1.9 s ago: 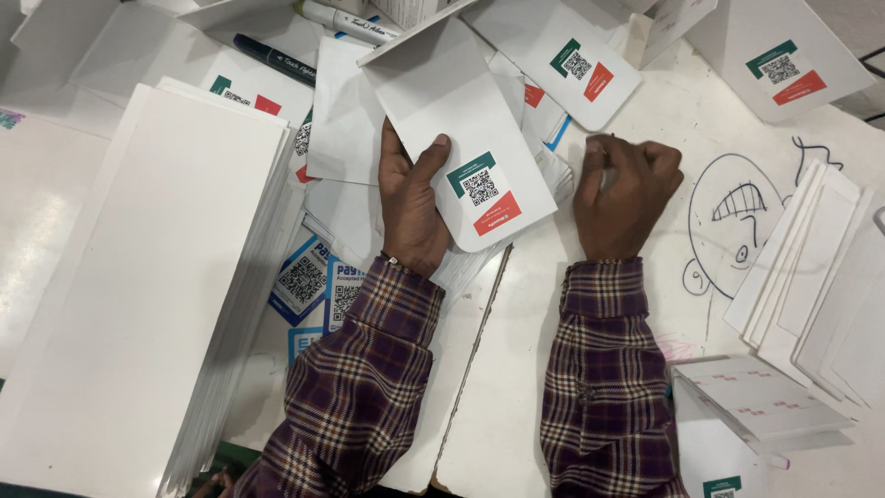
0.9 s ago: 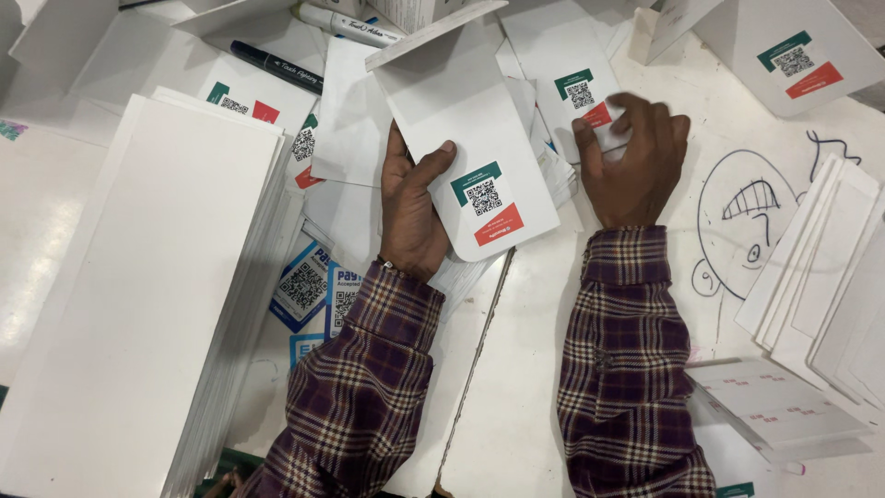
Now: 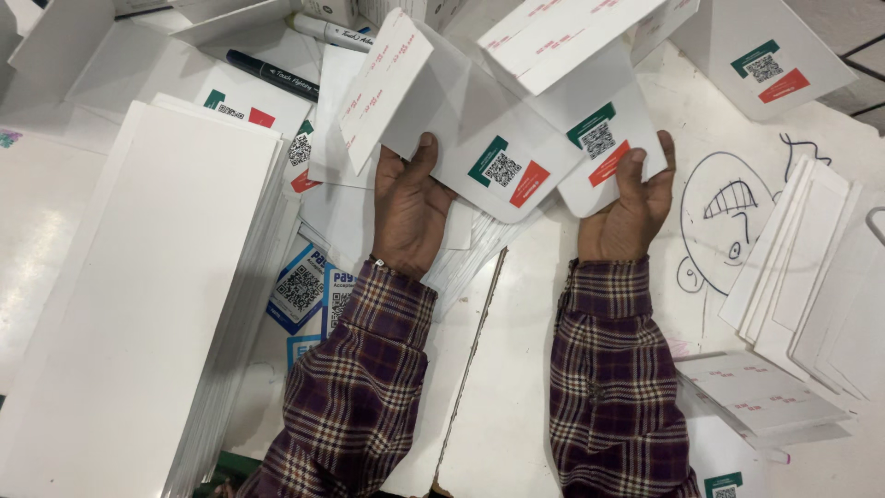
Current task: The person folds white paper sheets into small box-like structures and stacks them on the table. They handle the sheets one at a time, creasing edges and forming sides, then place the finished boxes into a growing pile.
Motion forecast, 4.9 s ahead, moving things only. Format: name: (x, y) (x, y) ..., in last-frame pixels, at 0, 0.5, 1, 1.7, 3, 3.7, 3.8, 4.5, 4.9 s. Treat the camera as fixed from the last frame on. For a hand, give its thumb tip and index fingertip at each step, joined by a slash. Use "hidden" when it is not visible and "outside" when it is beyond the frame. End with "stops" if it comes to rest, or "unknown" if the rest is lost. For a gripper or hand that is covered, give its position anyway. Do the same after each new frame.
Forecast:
folded white card with QR sticker: (463, 127) (479, 158) (476, 163) (473, 169) (475, 157) (508, 121) (499, 118) (501, 155) (604, 112)
folded white card with QR sticker: (584, 90) (565, 98) (566, 100) (579, 110) (591, 91) (658, 95) (682, 93) (715, 143) (775, 111)
left hand: (430, 140)/(423, 110) (453, 147)/(436, 119) (452, 153)/(447, 133) (452, 159)/(448, 150) (454, 154)/(443, 130) (416, 172)/(401, 93) (399, 160)/(411, 87) (438, 193)/(445, 118) (497, 182)/(504, 146)
right hand: (636, 147)/(663, 127) (648, 151)/(624, 124) (656, 152)/(628, 130) (686, 146)/(656, 122) (613, 154)/(596, 126) (607, 152)/(628, 120) (618, 152)/(638, 121) (633, 162)/(600, 136) (584, 176)/(564, 149)

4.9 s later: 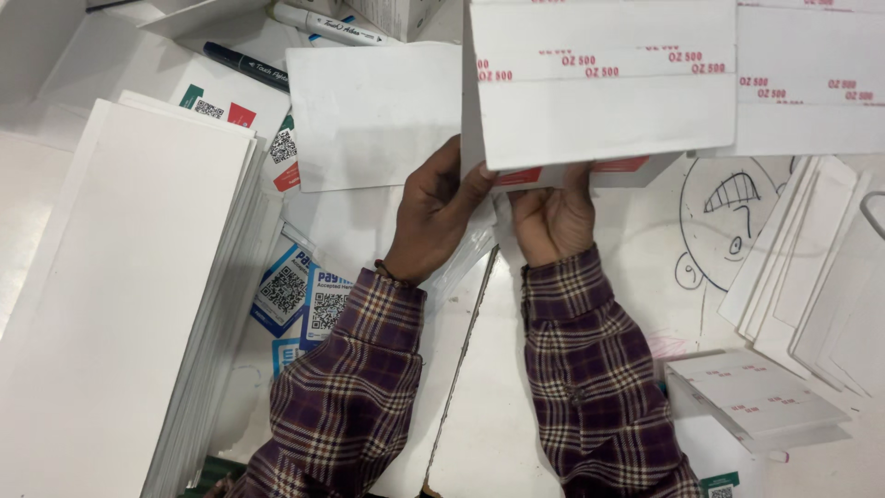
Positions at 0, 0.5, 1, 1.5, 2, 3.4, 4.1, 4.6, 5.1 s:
folded white card with QR sticker: (602, 90) (542, 83) (467, 80) (465, 64) (446, 87) (476, 89) (478, 75) (458, 76) (449, 67)
folded white card with QR sticker: (788, 86) (745, 84) (704, 93) (703, 86) (613, 56) (565, 89) (555, 69) (532, 83) (526, 96)
left hand: (488, 169)/(496, 130) (466, 153)/(475, 131) (438, 160)/(445, 162) (449, 153)/(439, 132) (409, 132)/(384, 87) (547, 212)/(509, 110) (550, 229)/(523, 136) (536, 221)/(497, 126) (532, 210)/(489, 121)
right hand: (581, 159)/(561, 130) (563, 162)/(531, 135) (528, 178)/(506, 147) (538, 168)/(510, 138) (600, 133)/(572, 118) (546, 154)/(545, 122) (527, 146)/(528, 129) (510, 161)/(523, 144) (516, 187)/(530, 192)

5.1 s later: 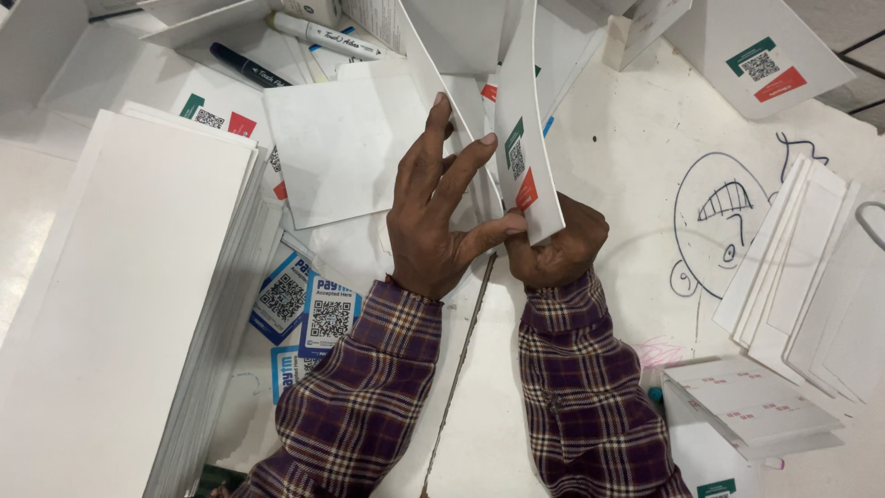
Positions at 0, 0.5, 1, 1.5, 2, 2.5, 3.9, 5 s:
folded white card with QR sticker: (449, 90) (459, 92) (457, 103) (465, 117) (466, 112) (472, 108) (512, 185) (609, 156)
folded white card with QR sticker: (523, 118) (531, 134) (524, 131) (514, 124) (509, 119) (512, 109) (538, 127) (548, 134)
left hand: (528, 227)/(488, 142) (510, 209)/(487, 133) (530, 215)/(507, 152) (537, 239)/(513, 167) (539, 255)/(504, 171) (523, 257)/(495, 155) (419, 151)/(402, 103) (511, 254)/(509, 174)
right hand: (513, 204)/(526, 209) (515, 217)/(520, 210) (507, 226)/(516, 207) (497, 236)/(506, 204) (505, 243)/(511, 231) (494, 227)/(517, 206) (580, 180)/(639, 138) (616, 148)/(563, 141)

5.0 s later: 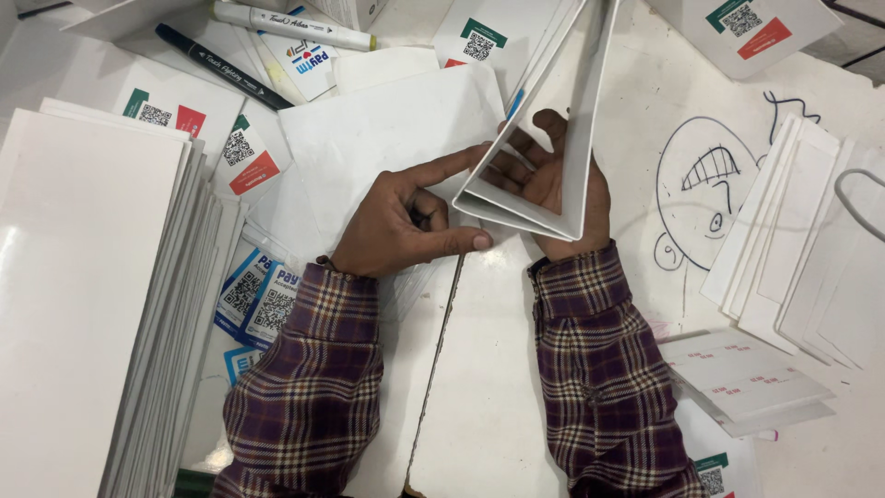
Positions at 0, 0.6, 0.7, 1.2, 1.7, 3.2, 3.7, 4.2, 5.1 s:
folded white card with QR sticker: (584, 131) (576, 137) (576, 139) (567, 132) (505, 93) (533, 88) (525, 77) (538, 81) (519, 90)
folded white card with QR sticker: (519, 111) (520, 111) (521, 110) (508, 103) (429, 86) (455, 75) (448, 69) (454, 77) (432, 86)
left hand: (484, 241)/(479, 155) (474, 263)/(482, 154) (472, 263)/(483, 145) (508, 223)/(481, 207) (460, 162)/(443, 169) (476, 185)/(434, 81) (459, 165)/(431, 82) (472, 199)/(433, 83) (452, 190)/(416, 78)
right hand: (592, 123)/(537, 117) (577, 134)/(526, 98) (581, 128)/(523, 96) (573, 124)/(518, 95) (559, 177)/(518, 88) (523, 177)/(530, 97) (529, 159)/(499, 116) (543, 163)/(505, 131) (529, 179)/(512, 118)

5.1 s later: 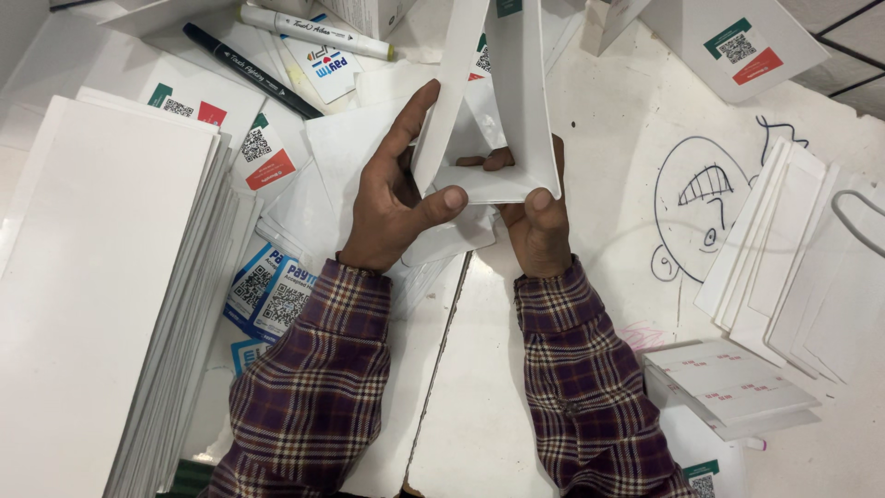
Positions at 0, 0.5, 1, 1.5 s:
left hand: (462, 196)/(429, 88) (462, 204)/(427, 89) (435, 255)/(416, 89) (465, 238)/(418, 88)
right hand: (536, 188)/(520, 130) (548, 182)/(489, 164) (536, 213)/(514, 133) (534, 218)/(519, 127)

